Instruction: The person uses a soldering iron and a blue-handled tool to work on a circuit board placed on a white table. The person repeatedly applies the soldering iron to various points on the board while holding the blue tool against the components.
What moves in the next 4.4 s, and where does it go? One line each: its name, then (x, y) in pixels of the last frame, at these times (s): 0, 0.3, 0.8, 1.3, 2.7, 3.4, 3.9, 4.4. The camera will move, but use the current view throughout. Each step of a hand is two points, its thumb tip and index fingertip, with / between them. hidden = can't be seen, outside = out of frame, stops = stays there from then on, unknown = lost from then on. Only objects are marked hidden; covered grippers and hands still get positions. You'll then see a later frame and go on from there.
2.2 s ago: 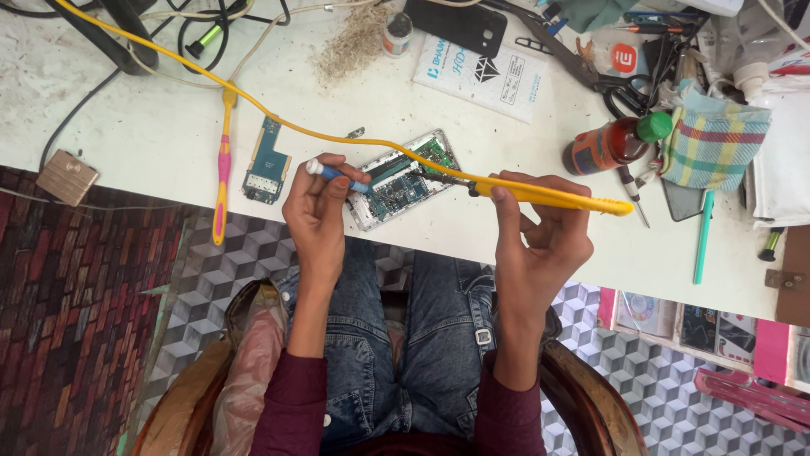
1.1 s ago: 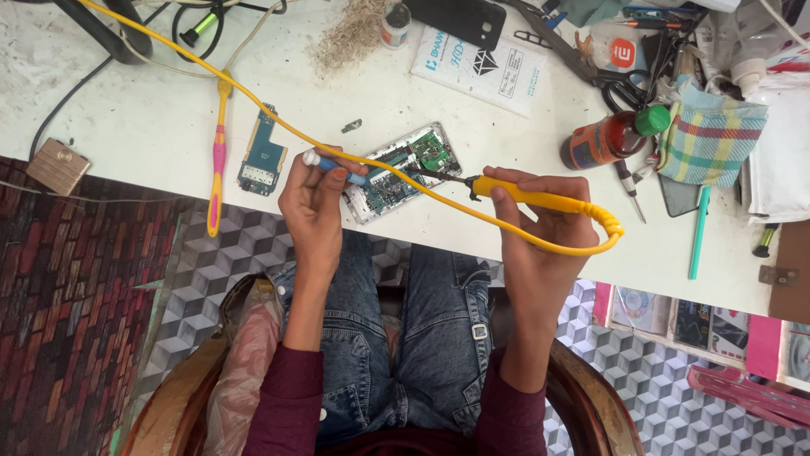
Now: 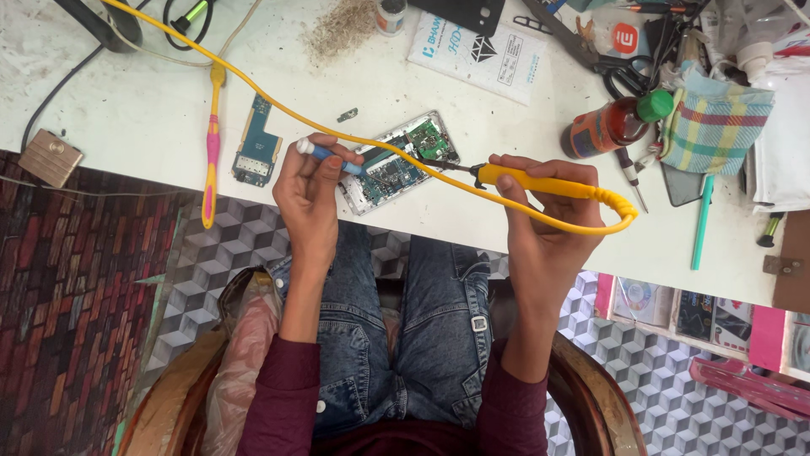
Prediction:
yellow soldering iron: (534, 182) (532, 181) (524, 183) (544, 154) (543, 158) (519, 168) (500, 201) (498, 203)
right hand: (502, 178)/(534, 169) (502, 177)/(534, 168) (495, 175)/(523, 165) (520, 147)/(561, 143) (521, 148)/(561, 133) (492, 161)/(530, 147) (477, 199)/(509, 199) (477, 199)/(509, 199)

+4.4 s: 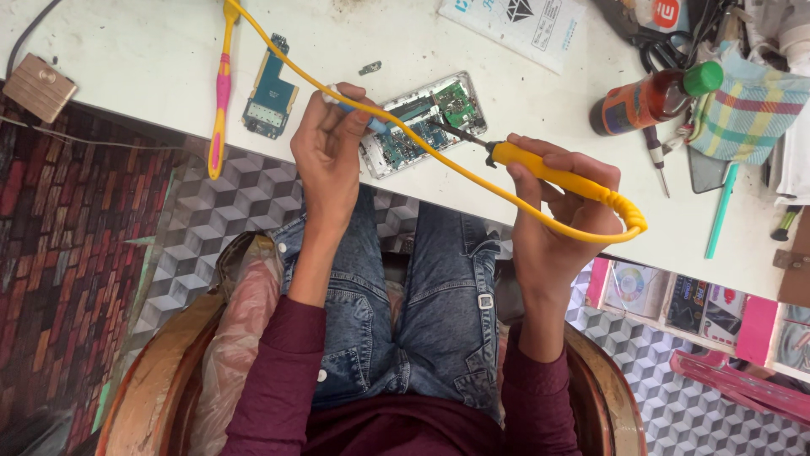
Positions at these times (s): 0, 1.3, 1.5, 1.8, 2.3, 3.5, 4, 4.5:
yellow soldering iron: (539, 168) (537, 154) (541, 145) (528, 129) (531, 127) (536, 129) (540, 127) (559, 121)
right hand: (515, 164)/(552, 163) (506, 152)/(543, 148) (510, 136)/(545, 132) (501, 125)/(532, 117) (499, 126)/(532, 119) (505, 129)/(541, 122) (510, 129)/(544, 121) (520, 116)/(549, 109)

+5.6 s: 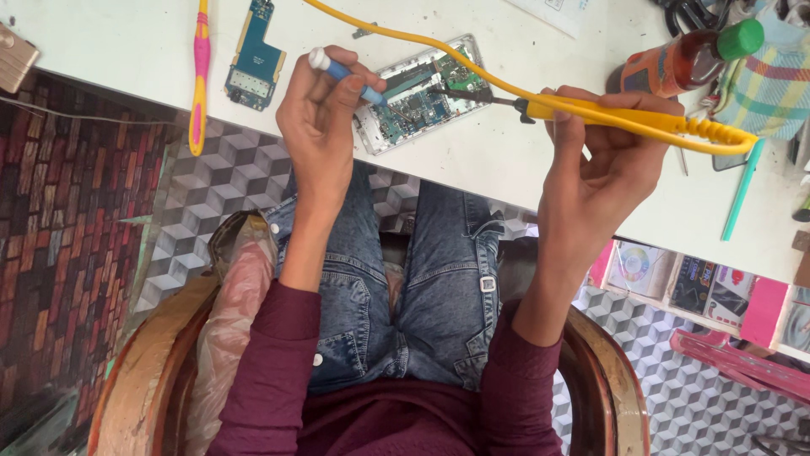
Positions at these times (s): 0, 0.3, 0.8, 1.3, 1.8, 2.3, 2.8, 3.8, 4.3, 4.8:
yellow soldering iron: (595, 115) (600, 122) (596, 125) (593, 125) (600, 123) (599, 125) (584, 126) (585, 130) (577, 132) (576, 133)
right hand: (568, 111)/(609, 99) (580, 112)/(621, 106) (577, 115)/(617, 112) (568, 115)/(607, 112) (571, 110)/(610, 110) (568, 116)/(612, 109) (551, 119)/(612, 101) (566, 117)/(606, 120) (549, 117)/(596, 120) (550, 117)/(595, 125)

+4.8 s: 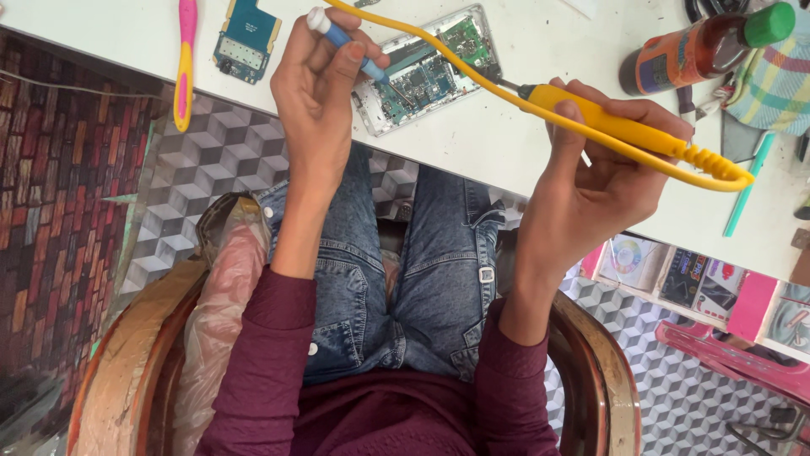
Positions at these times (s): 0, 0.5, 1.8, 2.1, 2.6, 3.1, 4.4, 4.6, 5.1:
yellow soldering iron: (595, 117) (580, 115) (589, 112) (605, 116) (610, 122) (603, 122) hidden hidden outside
right hand: (568, 99)/(617, 109) (556, 101)/(600, 104) (570, 97)/(605, 101) (595, 104)/(633, 104) (595, 100)/(638, 107) (590, 98)/(633, 105) outside outside outside

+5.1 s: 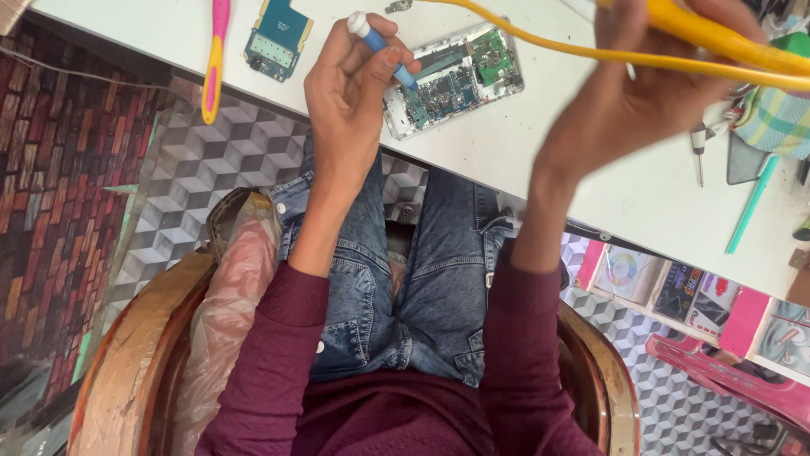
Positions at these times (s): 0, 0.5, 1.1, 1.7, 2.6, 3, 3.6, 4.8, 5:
yellow soldering iron: (690, 28) (643, 128) (632, 124) (641, 112) (678, 104) (671, 102) (683, 98) (671, 104) (670, 100)
blue screwdriver with white cap: (390, 58) (388, 61) (388, 59) (386, 53) (399, 56) (405, 66) (410, 66) stops
left hand: (393, 49)/(395, 32) (393, 53)/(392, 36) (392, 51)/(389, 33) (391, 48)/(387, 31) (410, 54)/(409, 24) (413, 69)/(415, 31) (415, 68)/(417, 33) (418, 71)/(421, 31) (419, 74)/(421, 33)
right hand: (634, 9)/(708, 11) (623, 109)/(727, 109) (603, 110)/(731, 121) (611, 110)/(712, 91) (645, 90)/(717, 87) (635, 89)/(724, 83) (641, 88)/(715, 88) (638, 87)/(723, 87) (632, 86)/(722, 83)

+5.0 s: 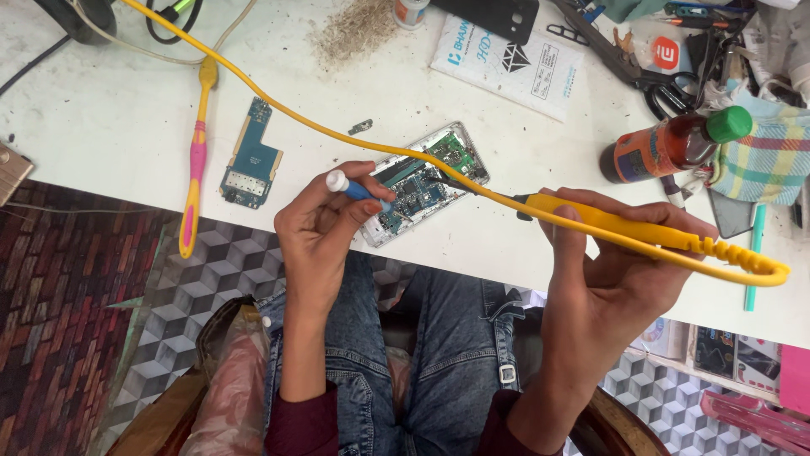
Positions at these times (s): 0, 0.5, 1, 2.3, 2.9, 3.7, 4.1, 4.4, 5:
yellow soldering iron: (597, 220) (589, 223) (586, 223) (587, 233) stops
blue screwdriver with white cap: (367, 196) (366, 195) (365, 196) (351, 186) stops
left hand: (374, 199)/(371, 166) (370, 195)/(369, 166) (374, 199)/(371, 165) (357, 184)/(357, 170) (360, 185)/(357, 172) stops
right hand: (561, 207)/(640, 206) (555, 205)/(635, 210) (552, 207)/(622, 218) (552, 213)/(620, 232) (550, 211)/(613, 234) (568, 220)/(633, 235) (573, 218)/(635, 229) (570, 218)/(634, 230) (554, 218)/(619, 231)

